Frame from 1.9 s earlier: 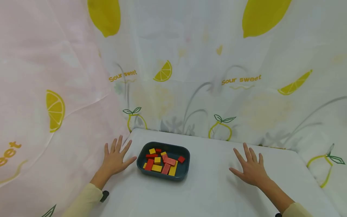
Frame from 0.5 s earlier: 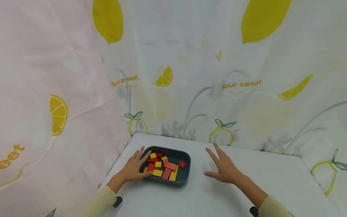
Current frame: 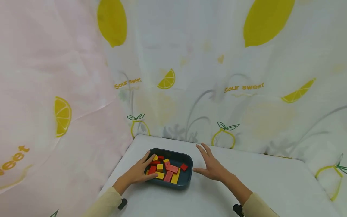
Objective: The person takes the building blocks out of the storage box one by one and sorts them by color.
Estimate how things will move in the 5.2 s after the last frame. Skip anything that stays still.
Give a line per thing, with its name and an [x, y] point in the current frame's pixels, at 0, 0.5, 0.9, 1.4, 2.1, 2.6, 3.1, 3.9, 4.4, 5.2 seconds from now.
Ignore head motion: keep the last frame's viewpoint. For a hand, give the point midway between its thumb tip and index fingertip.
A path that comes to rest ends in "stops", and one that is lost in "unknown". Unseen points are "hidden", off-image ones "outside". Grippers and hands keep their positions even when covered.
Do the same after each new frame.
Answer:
dark teal storage box: [168, 169] [168, 169] [168, 169] [168, 169] [168, 169] [168, 169] [167, 168] [159, 168] stops
red rectangular block: [173, 169] [173, 169] [173, 169] [173, 169] [171, 167] [170, 167] [167, 164] [172, 155] [185, 152] [192, 160]
left hand: [153, 165] [153, 164] [152, 165] [152, 165] [150, 164] [150, 164] [148, 164] [140, 165] [139, 165] unknown
right hand: [192, 158] [181, 155] [174, 158] [168, 161] [165, 167] [165, 168] [162, 166] [165, 156] [180, 154] [187, 162]

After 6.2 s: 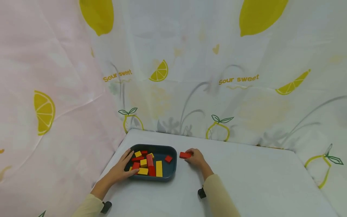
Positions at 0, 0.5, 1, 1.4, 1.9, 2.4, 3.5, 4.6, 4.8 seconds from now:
right hand: [183, 157] [183, 157] [182, 157] [183, 155] [185, 152] [183, 145] [149, 152] [145, 158] [144, 160]

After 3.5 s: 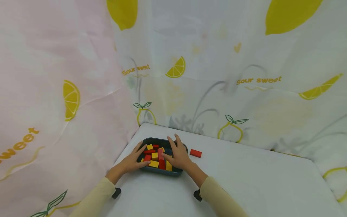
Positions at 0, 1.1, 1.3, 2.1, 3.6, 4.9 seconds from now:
right hand: [162, 147] [157, 152] [155, 154] [158, 153] [156, 150] [154, 152]

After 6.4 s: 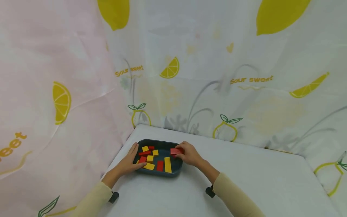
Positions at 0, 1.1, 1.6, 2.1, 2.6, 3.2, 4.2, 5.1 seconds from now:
red rectangular block: [176, 151] [202, 151] [205, 156] [204, 155] stops
right hand: [172, 153] [199, 153] [201, 158] [200, 157] [201, 156] [201, 157] [200, 156] [200, 154]

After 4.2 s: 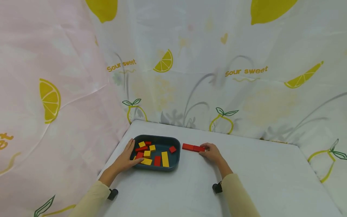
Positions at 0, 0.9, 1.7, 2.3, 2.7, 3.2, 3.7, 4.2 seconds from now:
right hand: [197, 150] [196, 148] [192, 137] [163, 146] [148, 150] [141, 150] [137, 156] [135, 159]

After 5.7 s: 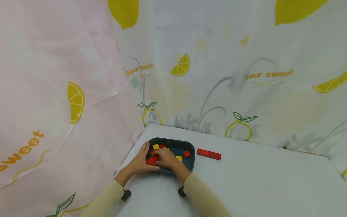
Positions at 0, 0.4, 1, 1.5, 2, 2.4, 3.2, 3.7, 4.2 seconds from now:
red rectangular block: [152, 160] [153, 155] [154, 152] [156, 149] [157, 148] [159, 146] [184, 142] [206, 147] [224, 150]
right hand: [149, 161] [149, 158] [151, 154] [153, 151] [154, 149] [156, 148] [182, 145] [203, 149] [222, 153]

